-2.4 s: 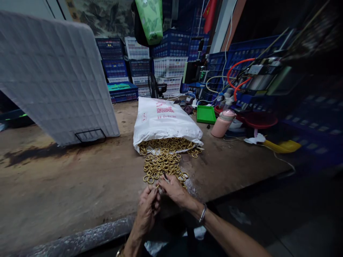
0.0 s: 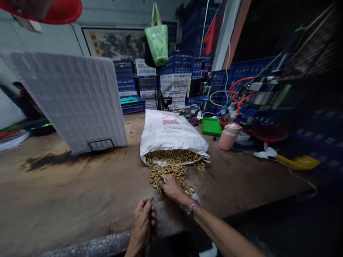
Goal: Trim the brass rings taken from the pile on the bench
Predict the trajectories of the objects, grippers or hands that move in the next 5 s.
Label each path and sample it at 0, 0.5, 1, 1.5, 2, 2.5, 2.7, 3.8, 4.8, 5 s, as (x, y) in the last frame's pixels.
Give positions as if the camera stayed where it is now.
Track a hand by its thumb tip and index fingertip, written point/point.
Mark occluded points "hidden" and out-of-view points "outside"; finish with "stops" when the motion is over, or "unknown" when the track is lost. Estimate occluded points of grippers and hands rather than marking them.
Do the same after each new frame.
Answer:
small black-bladed snips: (163, 179) (167, 188) (171, 195) (171, 189) (169, 194) (169, 195) (163, 204) (193, 185) (173, 195) (172, 196)
brass ring: hidden (159, 197) (158, 198) (161, 201) (161, 202) (162, 201) (160, 202) (168, 195) hidden hidden
left hand: (152, 200)/(151, 201) (160, 199)/(160, 195) (156, 198)/(155, 203) (162, 206)/(162, 201) (161, 201)/(161, 206) (160, 202)/(160, 207) (160, 201)/(159, 205) (166, 201)/(167, 198) (166, 200)/(167, 204) (165, 201)/(165, 205)
right hand: (161, 183)/(159, 186) (161, 201)/(162, 198) (164, 195)/(162, 195) (164, 196)/(162, 196) (162, 198)/(163, 201) (165, 196)/(165, 203) (167, 207)/(163, 206) (194, 188)/(194, 187) (167, 195)/(169, 204) (166, 197)/(167, 201)

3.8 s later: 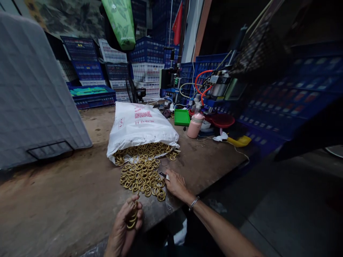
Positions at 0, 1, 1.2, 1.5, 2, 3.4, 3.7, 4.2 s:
small black-bladed snips: (165, 176) (143, 193) (143, 193) (144, 191) (137, 203) (164, 185) (163, 189) (157, 196)
brass ring: hidden (136, 199) (134, 200) (135, 201) (130, 204) hidden hidden hidden
brass ring: hidden hidden hidden hidden hidden hidden (156, 195) (148, 198)
left hand: (134, 202)/(136, 198) (135, 201)/(137, 203) (134, 202)/(135, 205) (132, 202)/(133, 206) (130, 203)/(131, 205) (157, 233)/(158, 229) (150, 199)/(147, 194) (151, 202)/(152, 202)
right hand: (166, 178)/(166, 177) (136, 195)/(139, 203) (136, 197)/(137, 201) (138, 192)/(136, 199) (144, 206)/(138, 202) (160, 186)/(160, 187) (157, 190)/(157, 193) (149, 195)/(151, 201)

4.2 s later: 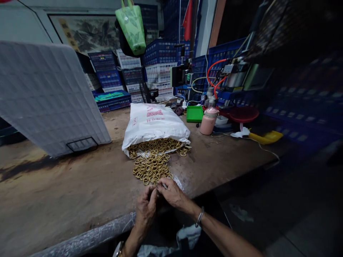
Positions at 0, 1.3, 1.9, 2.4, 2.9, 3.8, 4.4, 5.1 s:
small black-bladed snips: (164, 186) (158, 192) (158, 193) (156, 187) (157, 187) (157, 188) (152, 195) (155, 188)
brass ring: (156, 186) (152, 191) (152, 191) (150, 197) hidden hidden hidden hidden
left hand: (158, 190)/(159, 190) (153, 190)/(153, 193) (153, 192)/(154, 196) (148, 199)/(148, 203) (146, 195)/(145, 200) (147, 194)/(147, 194) (144, 194)/(146, 197) (145, 197)/(146, 197)
right hand: (157, 184)/(159, 190) (164, 195)/(159, 194) (164, 197)/(158, 192) (161, 193)/(158, 190) (151, 191)/(150, 195) (150, 188)/(149, 192) (151, 195)/(148, 198) (147, 192)/(149, 195)

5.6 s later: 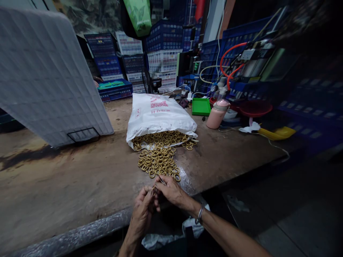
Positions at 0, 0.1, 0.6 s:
small black-bladed snips: (162, 181) (162, 181) (159, 188)
right hand: (157, 184)/(155, 189) (156, 184)/(155, 189) (160, 190)/(157, 192)

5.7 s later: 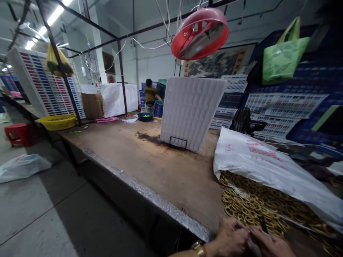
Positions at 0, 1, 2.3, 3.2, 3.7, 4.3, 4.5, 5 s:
small black-bladed snips: hidden (302, 238) (299, 227) (293, 238) (286, 238) (281, 246) (271, 242) (297, 234)
left hand: (250, 233)/(254, 237) (285, 231)/(276, 237) (277, 236)/(276, 245) (281, 241)/(276, 233) (277, 242)/(277, 246) (279, 237)/(272, 242) (286, 240)/(276, 244) (275, 236)/(274, 245)

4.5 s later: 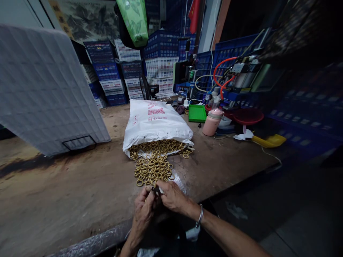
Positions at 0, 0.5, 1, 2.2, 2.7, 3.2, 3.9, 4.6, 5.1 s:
small black-bladed snips: (158, 189) (173, 163) (171, 162) (160, 180) (155, 191) (164, 173) (170, 161) (155, 181) (155, 184)
handful of brass rings: hidden (149, 208) (148, 204) (149, 204) (149, 206) (147, 215) (145, 209) hidden hidden
left hand: (156, 190)/(156, 193) (152, 191)/(155, 196) (150, 190)/(151, 191) (151, 191)/(151, 195) (150, 191)/(150, 194) (148, 196)/(148, 199) (146, 193)/(148, 194) (148, 193)/(150, 189) (148, 193)/(149, 198)
right hand: (165, 195)/(158, 193) (175, 167)/(172, 166) (171, 166)/(170, 167) (155, 184)/(154, 188) (161, 196)/(156, 195) (169, 177)/(165, 174) (171, 165)/(169, 165) (150, 194)/(151, 193) (149, 187)/(152, 194)

